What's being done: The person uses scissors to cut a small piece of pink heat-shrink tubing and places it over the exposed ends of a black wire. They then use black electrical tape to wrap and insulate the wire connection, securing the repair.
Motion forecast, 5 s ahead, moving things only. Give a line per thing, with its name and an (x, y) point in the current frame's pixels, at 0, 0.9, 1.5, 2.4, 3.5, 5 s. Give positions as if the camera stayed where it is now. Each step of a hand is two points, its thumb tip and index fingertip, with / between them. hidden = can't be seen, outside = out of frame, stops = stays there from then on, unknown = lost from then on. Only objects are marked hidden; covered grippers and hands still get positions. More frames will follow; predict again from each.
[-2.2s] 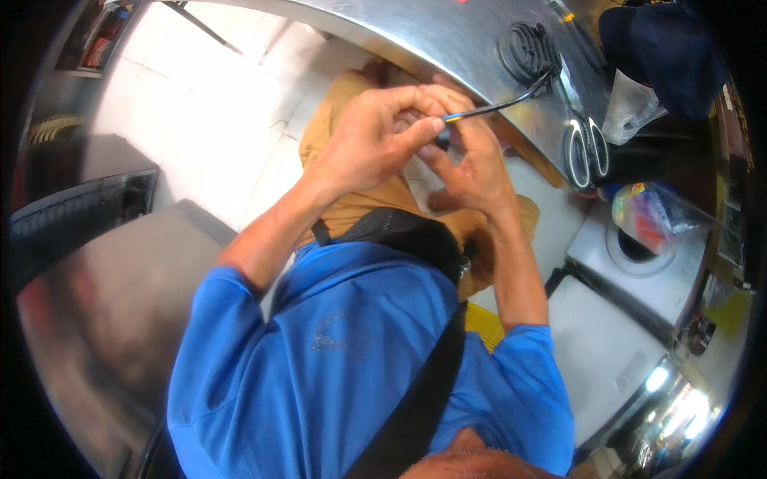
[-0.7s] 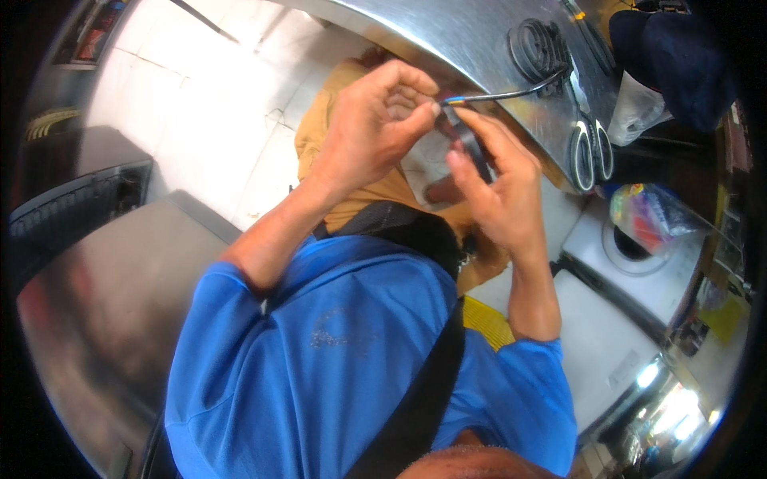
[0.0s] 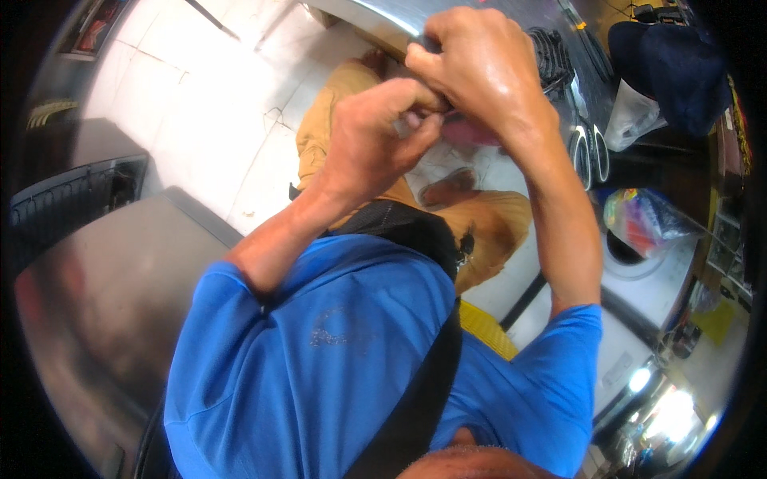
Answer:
black power cable: (551, 74) (521, 99) (521, 96) (514, 90) (546, 45) (524, 101)
roll of black electrical tape: (429, 44) (457, 120) (461, 121) (463, 123) (465, 128) (475, 129)
left hand: (438, 117)/(432, 110) (446, 105)/(443, 104) (440, 103)/(443, 92) (440, 100)/(440, 96) (447, 114)/(446, 98) (443, 111)/(446, 105)
right hand: (421, 41)/(449, 45) (433, 128)/(445, 80) (450, 122)/(449, 105) (451, 128)/(453, 110) (456, 83)/(476, 90) (458, 125)/(457, 114)

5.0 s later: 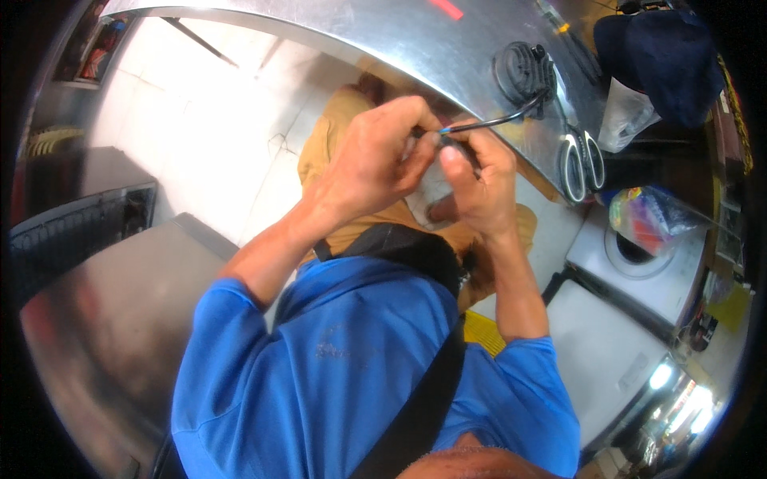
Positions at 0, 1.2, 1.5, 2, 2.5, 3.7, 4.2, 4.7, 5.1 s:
black power cable: (507, 119) (532, 57) (533, 94) (506, 114) (505, 114) (500, 106) (531, 66) (502, 113) (505, 114)
roll of black electrical tape: (460, 152) (434, 77) (439, 109) (444, 151) (442, 138) (462, 151) (426, 78) (452, 141) (441, 151)
left hand: (428, 136)/(429, 131) (421, 134)/(404, 136) (429, 145)/(428, 129) (432, 127)/(432, 129) (426, 120)/(430, 111) (420, 121)/(419, 116) (419, 133)/(414, 123) (431, 135)/(431, 122) (437, 128)/(434, 125)
right hand: (441, 150)/(442, 138) (403, 87)/(448, 99) (375, 78)/(430, 85) (417, 158)/(442, 102) (440, 141)/(438, 120) (451, 165)/(458, 146) (407, 91)/(443, 98) (451, 155)/(471, 134) (431, 144)/(440, 106)

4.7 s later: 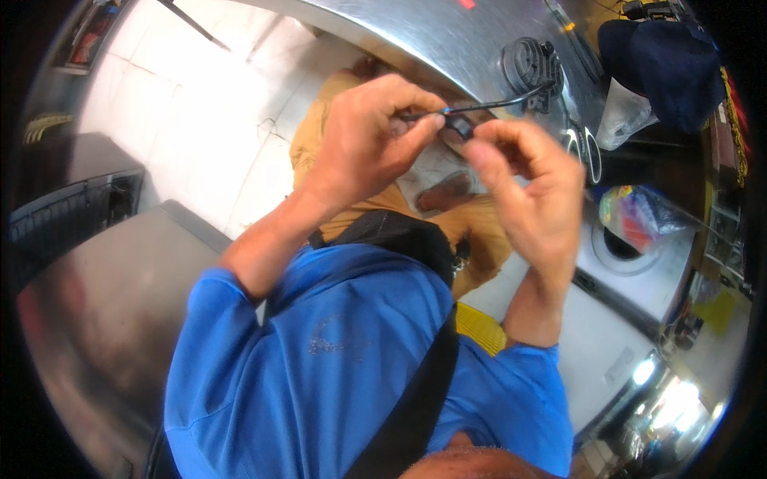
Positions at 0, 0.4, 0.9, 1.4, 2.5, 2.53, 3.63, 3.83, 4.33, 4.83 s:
black power cable: (509, 102) (511, 103) (509, 105) (509, 104) (412, 122) (412, 124) (504, 112) (502, 100) (506, 113) (505, 108)
roll of black electrical tape: (458, 127) (445, 137) (454, 138) (463, 139) (442, 50) (431, 51) (448, 140) (450, 145) (455, 137) (470, 144)
left hand: (436, 119)/(436, 106) (442, 113)/(438, 110) (437, 114)/(439, 110) (443, 115)/(438, 110) (427, 124)/(432, 113) (425, 126)/(433, 114) (437, 119)/(434, 128) (439, 108)/(439, 119) (436, 117)/(435, 108) (440, 117)/(439, 112)
right hand: (459, 140)/(478, 121) (436, 129)/(445, 92) (446, 128)/(444, 125) (454, 132)/(450, 128) (432, 54)/(461, 57) (431, 53)/(456, 58) (434, 151)/(448, 128) (429, 151)/(444, 146) (447, 135)/(445, 130) (454, 132)/(451, 129)

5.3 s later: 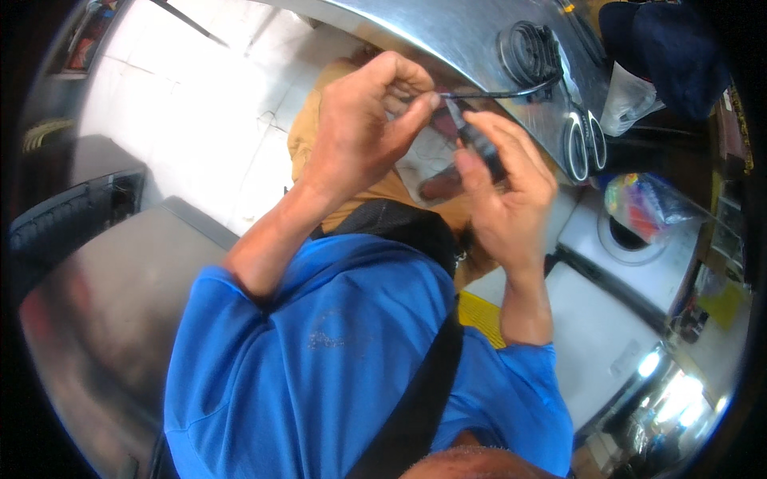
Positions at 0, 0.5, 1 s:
black power cable: (508, 95) (463, 99) (523, 75)
roll of black electrical tape: (482, 152) (448, 25) (461, 131)
left hand: (431, 98)/(427, 89) (438, 113)/(441, 97) (445, 97)/(439, 88)
right hand: (454, 150)/(473, 129) (442, 19)/(470, 36) (465, 102)/(480, 86)

